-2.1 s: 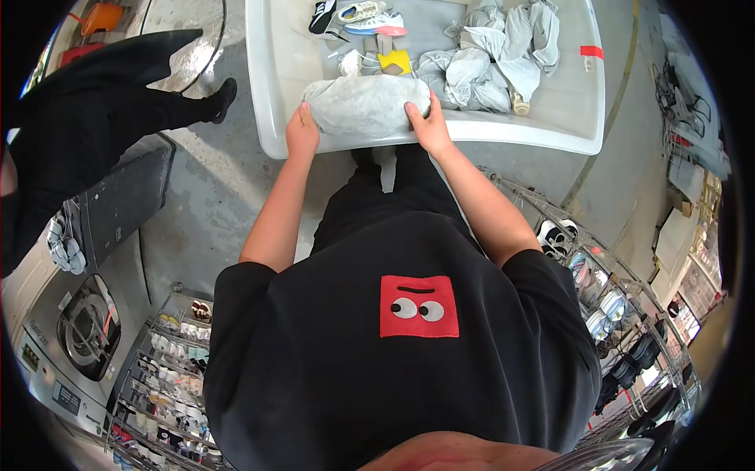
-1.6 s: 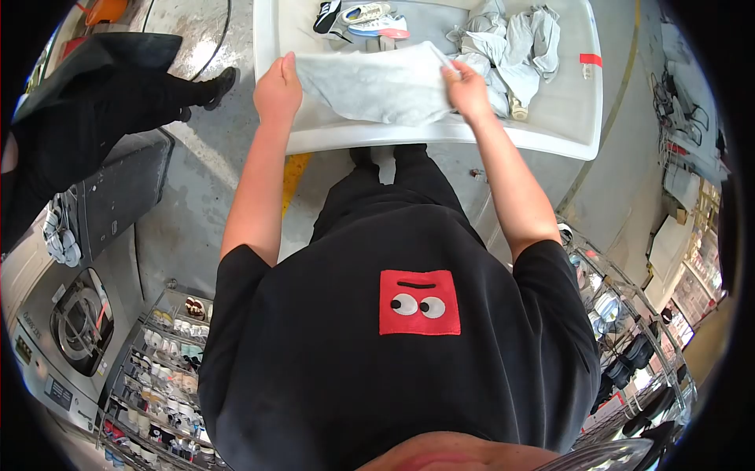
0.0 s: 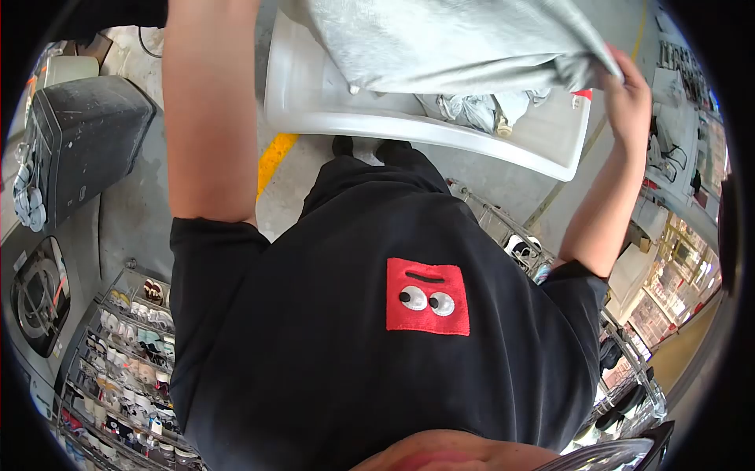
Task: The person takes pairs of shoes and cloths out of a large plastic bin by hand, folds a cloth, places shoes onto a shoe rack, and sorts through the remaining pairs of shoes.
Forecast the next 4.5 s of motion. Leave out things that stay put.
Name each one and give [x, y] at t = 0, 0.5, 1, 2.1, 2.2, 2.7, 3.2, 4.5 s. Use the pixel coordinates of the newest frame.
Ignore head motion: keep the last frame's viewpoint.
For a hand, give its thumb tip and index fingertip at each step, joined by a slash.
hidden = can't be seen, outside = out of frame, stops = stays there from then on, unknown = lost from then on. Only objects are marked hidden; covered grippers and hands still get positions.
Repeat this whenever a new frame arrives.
light grey cloth wash bag: hidden hidden outside [283, 50] stops
peach sneaker: hidden [371, 56] [371, 56] [375, 55] [375, 58] [402, 63] [409, 67] [282, 125]
peach sneaker: hidden hidden [328, 25] [339, 33] [340, 33] [355, 36] [357, 49] [256, 121]

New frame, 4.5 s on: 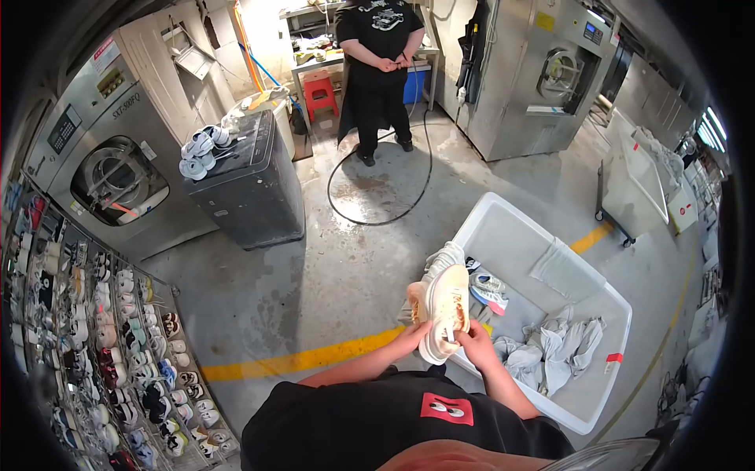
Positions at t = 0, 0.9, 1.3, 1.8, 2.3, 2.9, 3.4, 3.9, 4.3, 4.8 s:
peach sneaker: [448, 309] [454, 327] [456, 329] [453, 328] [450, 331] [450, 333] [454, 334] [451, 335] stops
peach sneaker: [416, 303] [438, 303] [445, 302] [450, 327] [456, 351] [451, 357] [455, 359] [453, 359] [450, 365] [451, 366]
left hand: [428, 320]/[437, 325] [443, 338]/[452, 340] [444, 336]/[452, 343] [440, 335]/[450, 340] [436, 336]/[446, 342] [438, 337]/[448, 342] [444, 337]/[453, 343] [443, 338]/[451, 344] stops
right hand: [456, 334]/[455, 328] [466, 335]/[454, 336] [468, 337]/[461, 336] [469, 338]/[464, 337] [464, 342]/[460, 343] [469, 345]/[464, 347] [472, 347]/[467, 348] [468, 348]/[461, 348] [469, 355]/[460, 353] [469, 363]/[457, 359]

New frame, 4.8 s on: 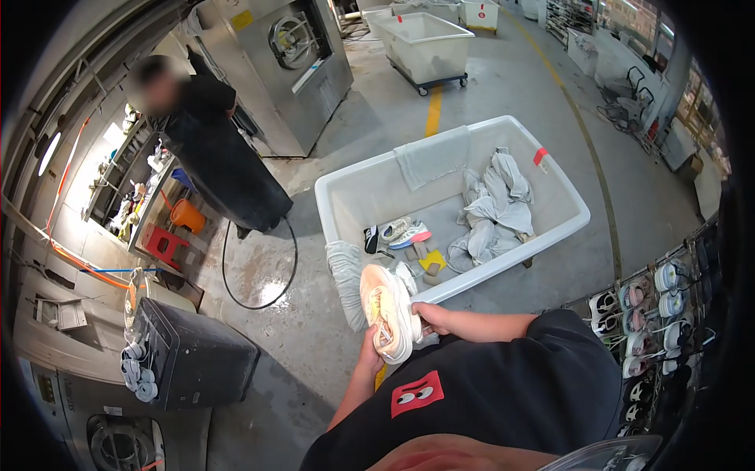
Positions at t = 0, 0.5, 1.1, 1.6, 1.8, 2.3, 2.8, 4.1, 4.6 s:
peach sneaker: [386, 312] [393, 312] [417, 290] [432, 277] [435, 276] [443, 274] [443, 277] [435, 280] [415, 285]
peach sneaker: [413, 323] [419, 326] [442, 306] [435, 288] [432, 281] [425, 264] [426, 267] [417, 276] [396, 286]
left hand: [373, 325]/[390, 319] [382, 324]/[398, 319] [412, 303]/[424, 300] [429, 282]/[437, 286] [432, 280]/[440, 285] [440, 275]/[448, 280] [440, 278]/[448, 280] [432, 283]/[441, 288] [415, 290]/[423, 290]
right hand: [411, 312]/[403, 318] [417, 313]/[408, 319] [438, 292]/[428, 300] [443, 279]/[438, 294] [443, 279]/[440, 294] [450, 275]/[450, 288] [450, 277]/[447, 289] [442, 281]/[438, 294] [382, 116]/[377, 105]

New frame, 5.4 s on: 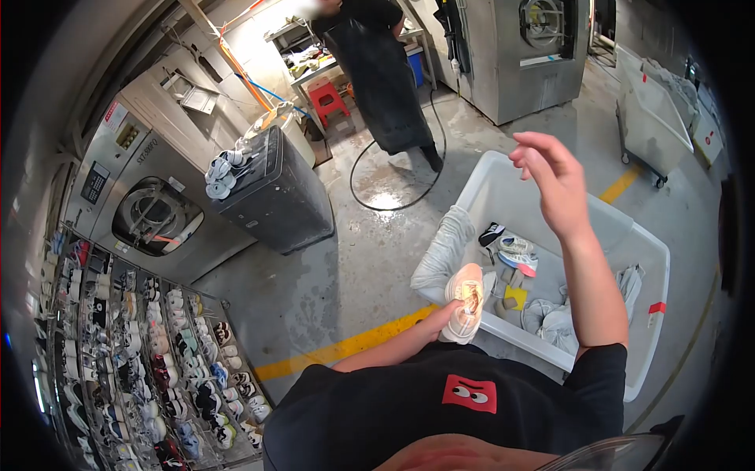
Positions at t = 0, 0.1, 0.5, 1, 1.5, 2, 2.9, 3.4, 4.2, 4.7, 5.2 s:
peach sneaker: [465, 303] [466, 304] [466, 300] [465, 299] [464, 298] [466, 298] [479, 293] stops
left hand: [463, 303]/[474, 308] [464, 303]/[474, 309] [463, 301]/[473, 309] [462, 299]/[473, 307] [460, 298]/[470, 306] [463, 297]/[474, 304] [475, 298]/[482, 306] stops
right hand: [530, 152]/[520, 138] [561, 172]/[547, 144] [650, 401]/[676, 330] [647, 406]/[680, 338] [666, 401]/[695, 339] unknown

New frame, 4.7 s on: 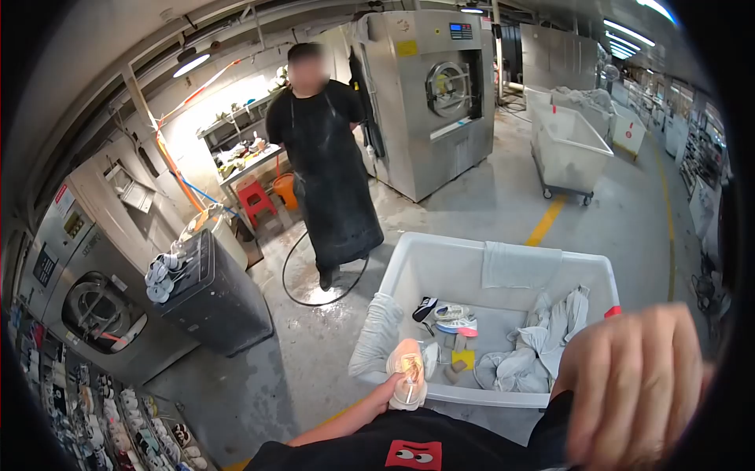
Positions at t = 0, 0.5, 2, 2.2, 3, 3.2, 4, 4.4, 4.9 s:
peach sneaker: [407, 373] [410, 371] [433, 315] [433, 324] [419, 335] [415, 336] [412, 337] [404, 334] [407, 332]
peach sneaker: hidden hidden [477, 324] [476, 324] [582, 192] [608, 182] [587, 210] [655, 228] [670, 283]
left hand: [404, 372]/[415, 375] [405, 372]/[415, 376] [438, 346]/[423, 316] [440, 356]/[416, 322] [414, 366]/[408, 337] [411, 366]/[408, 339] [411, 364]/[403, 338] [403, 360]/[394, 335] [407, 358]/[397, 334]
right hand: [659, 403]/[639, 432] [663, 343]/[642, 343] [494, 333]/[479, 321] [491, 332]/[488, 321] [596, 191]/[590, 187] [620, 183]/[607, 177] [602, 208]/[589, 204] [664, 244]/[658, 233] [688, 286]/[687, 275]

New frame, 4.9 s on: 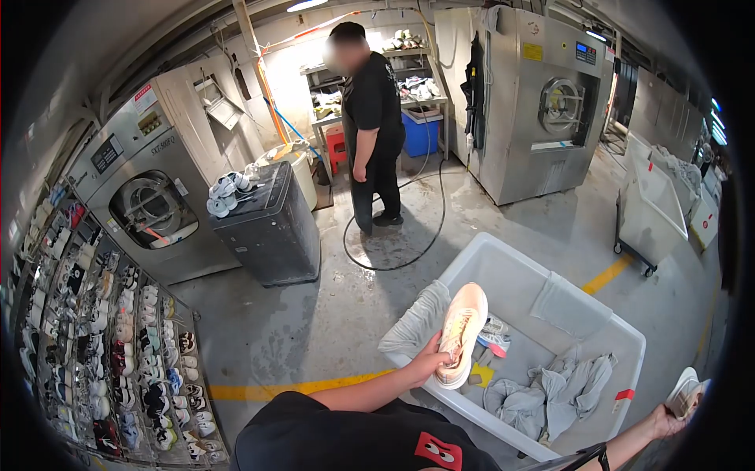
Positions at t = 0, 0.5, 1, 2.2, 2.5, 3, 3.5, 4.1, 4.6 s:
peach sneaker: [460, 333] [461, 335] [436, 326] [429, 327] stops
peach sneaker: hidden [683, 391] [664, 392] [655, 386] [654, 381] [649, 379] [647, 375] [645, 373] [638, 370]
left hand: [450, 359]/[448, 331] [450, 359]/[448, 333] [432, 347]/[433, 329] [425, 347]/[428, 330] stops

